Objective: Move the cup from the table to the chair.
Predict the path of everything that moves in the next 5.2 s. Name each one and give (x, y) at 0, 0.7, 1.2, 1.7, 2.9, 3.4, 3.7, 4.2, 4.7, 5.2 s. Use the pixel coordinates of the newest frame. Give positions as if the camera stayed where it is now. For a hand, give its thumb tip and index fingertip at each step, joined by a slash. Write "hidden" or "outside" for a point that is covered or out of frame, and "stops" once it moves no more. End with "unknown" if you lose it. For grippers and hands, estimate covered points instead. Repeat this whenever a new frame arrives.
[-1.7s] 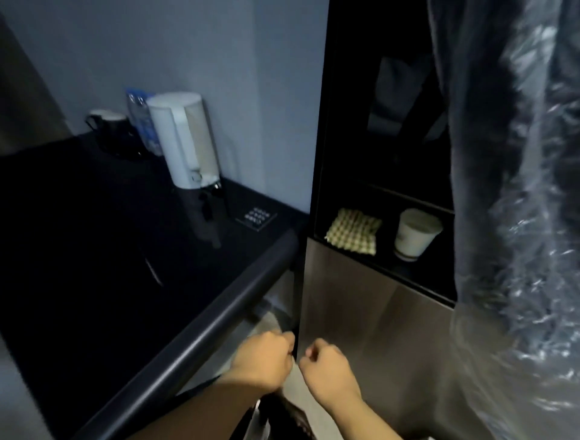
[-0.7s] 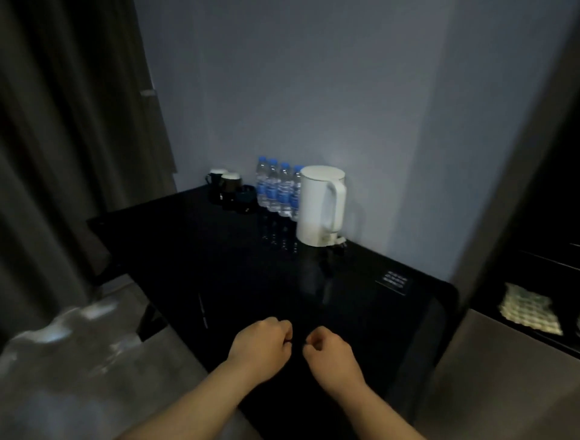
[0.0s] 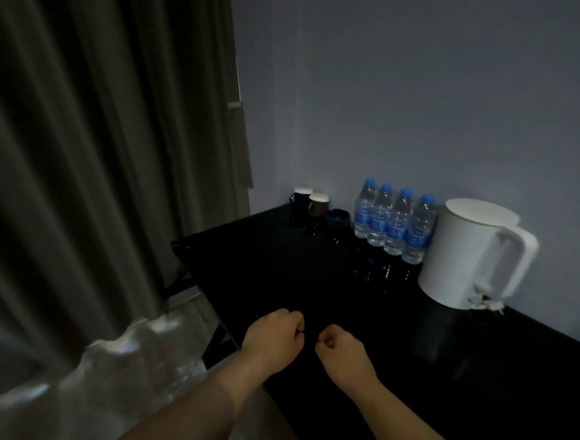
dark green mug with white paper lid: (302, 199) (302, 199) (302, 199) (302, 199) (297, 194) (274, 201) (261, 196) (233, 206) (190, 251) (192, 418)
brown mug with white paper lid: (318, 205) (318, 205) (318, 205) (318, 205) (315, 203) (293, 210) (280, 206) (266, 219) (223, 273) outside
left hand: (304, 325)/(303, 319) (267, 236)/(269, 237) (256, 209)/(258, 211) (272, 206)/(274, 208) (295, 194)/(290, 199) (267, 204)/(263, 206) (252, 199)/(248, 201) (223, 209)/(218, 213) (176, 254)/(167, 263) (169, 408)/(142, 434)
right hand: (317, 339)/(314, 339) (284, 249)/(281, 251) (269, 218)/(270, 220) (289, 211)/(288, 212) (309, 204)/(303, 207) (287, 217)/(280, 215) (275, 212)/(266, 212) (261, 223)/(253, 229) (215, 286)/(199, 290) outside

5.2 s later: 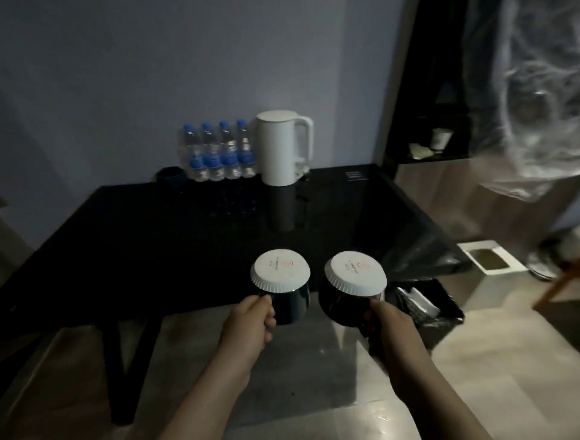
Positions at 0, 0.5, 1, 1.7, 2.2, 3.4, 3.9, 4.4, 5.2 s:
dark green mug with white paper lid: (282, 284) (537, 246) outside outside outside outside stops
brown mug with white paper lid: (353, 287) outside outside outside outside outside outside stops
left hand: (266, 295)/(273, 312) (521, 255)/(539, 267) outside outside outside outside outside outside outside
right hand: (368, 303)/(370, 318) outside outside outside outside outside outside outside outside

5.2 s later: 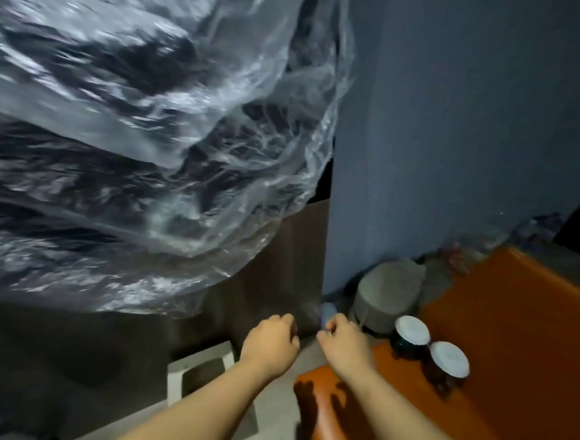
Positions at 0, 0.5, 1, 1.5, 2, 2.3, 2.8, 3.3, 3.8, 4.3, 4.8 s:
left hand: (298, 330)/(294, 326) outside unknown
right hand: (318, 328)/(323, 326) outside unknown

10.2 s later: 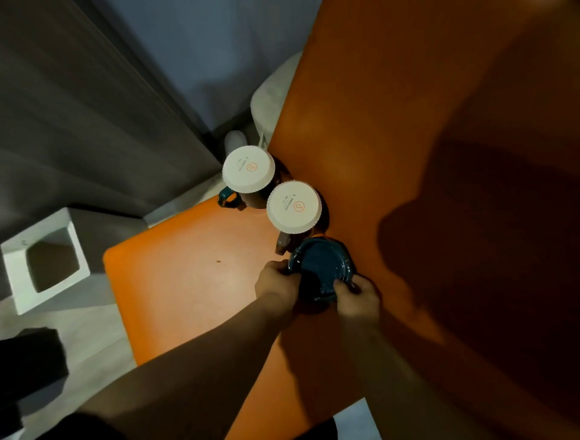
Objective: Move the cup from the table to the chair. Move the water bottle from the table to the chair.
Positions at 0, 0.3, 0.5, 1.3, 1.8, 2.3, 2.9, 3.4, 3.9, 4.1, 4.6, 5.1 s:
left hand: (294, 275)/(289, 266) (288, 280)/(288, 275) (250, 289)/(249, 280) unknown
right hand: (336, 282)/(349, 276) (333, 285)/(348, 275) (293, 291)/(297, 280) unknown

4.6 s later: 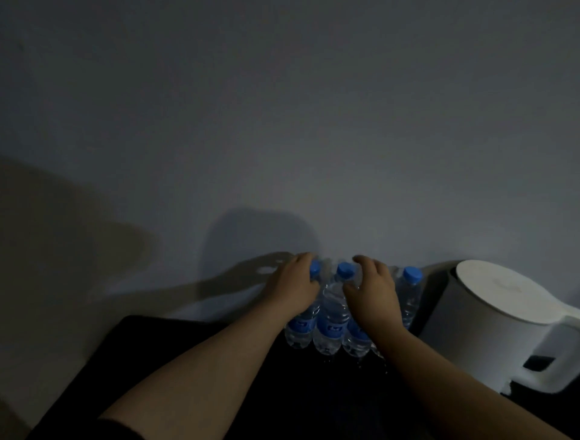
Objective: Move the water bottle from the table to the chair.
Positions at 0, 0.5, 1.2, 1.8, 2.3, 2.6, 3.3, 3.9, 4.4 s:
water bottle with blue cap: (304, 310) (302, 309) (287, 312) (287, 346) outside outside hidden hidden hidden
water bottle with blue cap: (334, 309) (330, 314) (333, 323) (341, 369) outside outside hidden hidden hidden
left hand: (313, 276)/(315, 252) (310, 282)/(308, 260) (305, 291)/(296, 283) (305, 345)/(295, 328) outside outside unknown
right hand: (348, 277)/(354, 251) (336, 275)/(335, 257) (308, 302)/(324, 304) (314, 378)/(330, 351) outside outside unknown

